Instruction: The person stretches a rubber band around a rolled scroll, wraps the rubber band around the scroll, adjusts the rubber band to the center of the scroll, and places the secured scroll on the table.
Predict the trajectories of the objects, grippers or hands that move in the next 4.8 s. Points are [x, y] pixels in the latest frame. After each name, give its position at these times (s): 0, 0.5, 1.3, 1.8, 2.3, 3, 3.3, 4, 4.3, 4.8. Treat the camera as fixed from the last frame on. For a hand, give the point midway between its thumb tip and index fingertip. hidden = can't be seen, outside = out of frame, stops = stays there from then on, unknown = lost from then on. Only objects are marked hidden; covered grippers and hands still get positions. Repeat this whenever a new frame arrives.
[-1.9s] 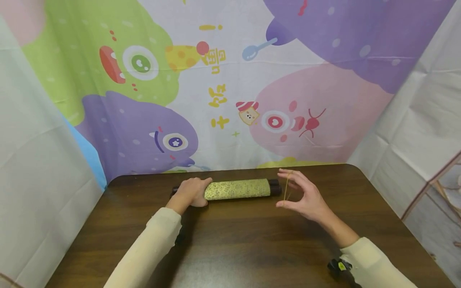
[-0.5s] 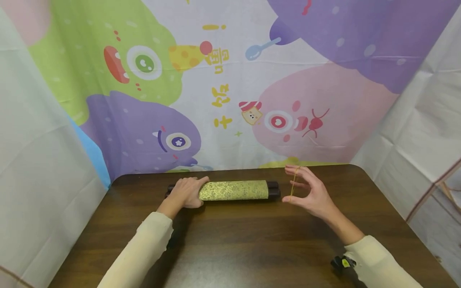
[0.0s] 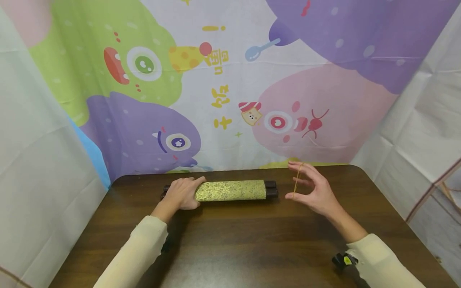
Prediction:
rolled green-gold scroll: [220, 191] [216, 191] [212, 193] [206, 192] [202, 193] [202, 195] [204, 196] [207, 195] [210, 195] [213, 194]
yellow rubber band: [296, 181] [298, 183] [298, 184] [299, 184] [297, 185] [294, 187] [293, 188] [290, 189] [289, 189] [285, 190]
left hand: [201, 189] [197, 189] [191, 192] [187, 191] [181, 192] [180, 194] [182, 194] [184, 193] [187, 192] [190, 193]
right hand: [283, 180] [283, 184] [283, 184] [284, 183] [283, 186] [281, 189] [280, 190] [276, 191] [274, 191] [271, 193]

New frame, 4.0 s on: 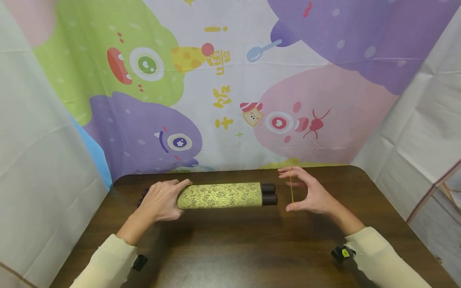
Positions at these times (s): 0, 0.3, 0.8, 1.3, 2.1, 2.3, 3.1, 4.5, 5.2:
rolled green-gold scroll: [209, 196] [211, 196] [215, 194] [218, 194] [220, 193] [220, 194] [223, 199] stops
yellow rubber band: [292, 189] [290, 189] [287, 190] [285, 190] [283, 189] stops
left hand: [186, 194] [188, 193] [192, 193] [194, 193] [196, 192] [196, 193] [199, 196] [201, 201] [200, 200]
right hand: [277, 191] [276, 191] [273, 193] [272, 192] [270, 192] [270, 193] [271, 191] [268, 184] [267, 191]

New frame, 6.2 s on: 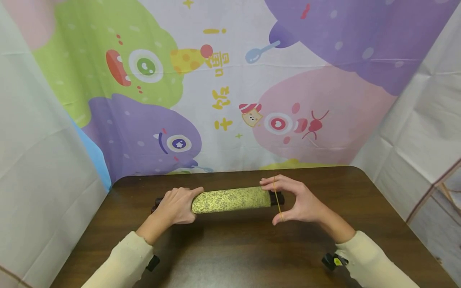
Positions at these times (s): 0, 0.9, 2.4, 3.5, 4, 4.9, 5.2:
rolled green-gold scroll: [219, 201] [216, 196] [217, 193] [218, 187] [218, 185] [218, 180] [217, 180]
yellow rubber band: [277, 198] [275, 201] [271, 205] [270, 197] [271, 194] [271, 186] [272, 186]
right hand: [263, 203] [262, 209] [258, 219] [255, 212] [255, 208] [255, 200] [256, 198]

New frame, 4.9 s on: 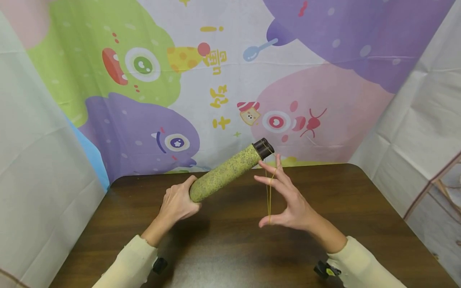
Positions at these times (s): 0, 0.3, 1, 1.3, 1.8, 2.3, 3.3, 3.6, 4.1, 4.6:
yellow rubber band: [269, 185] [270, 184] [268, 188] [264, 195] [267, 195] [272, 186] [271, 178] [272, 178] [274, 175] [275, 171]
right hand: [253, 199] [254, 197] [250, 199] [248, 203] [250, 201] [255, 192] [256, 183] [259, 181] [264, 176] [268, 169]

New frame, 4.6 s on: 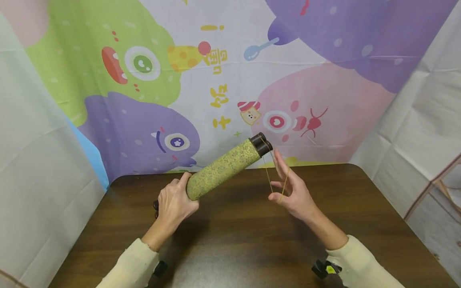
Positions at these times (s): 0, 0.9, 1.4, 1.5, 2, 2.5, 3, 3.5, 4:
rolled green-gold scroll: [213, 175] [212, 173] [212, 176] [213, 177] [213, 178] [214, 182] [213, 183] [212, 185] [212, 189]
yellow rubber band: [276, 171] [279, 168] [279, 168] [279, 168] [281, 169] [281, 170] [282, 171] [283, 174] [283, 178]
right hand: [269, 169] [276, 162] [275, 161] [274, 162] [273, 163] [274, 167] [275, 166] [275, 167] [274, 171]

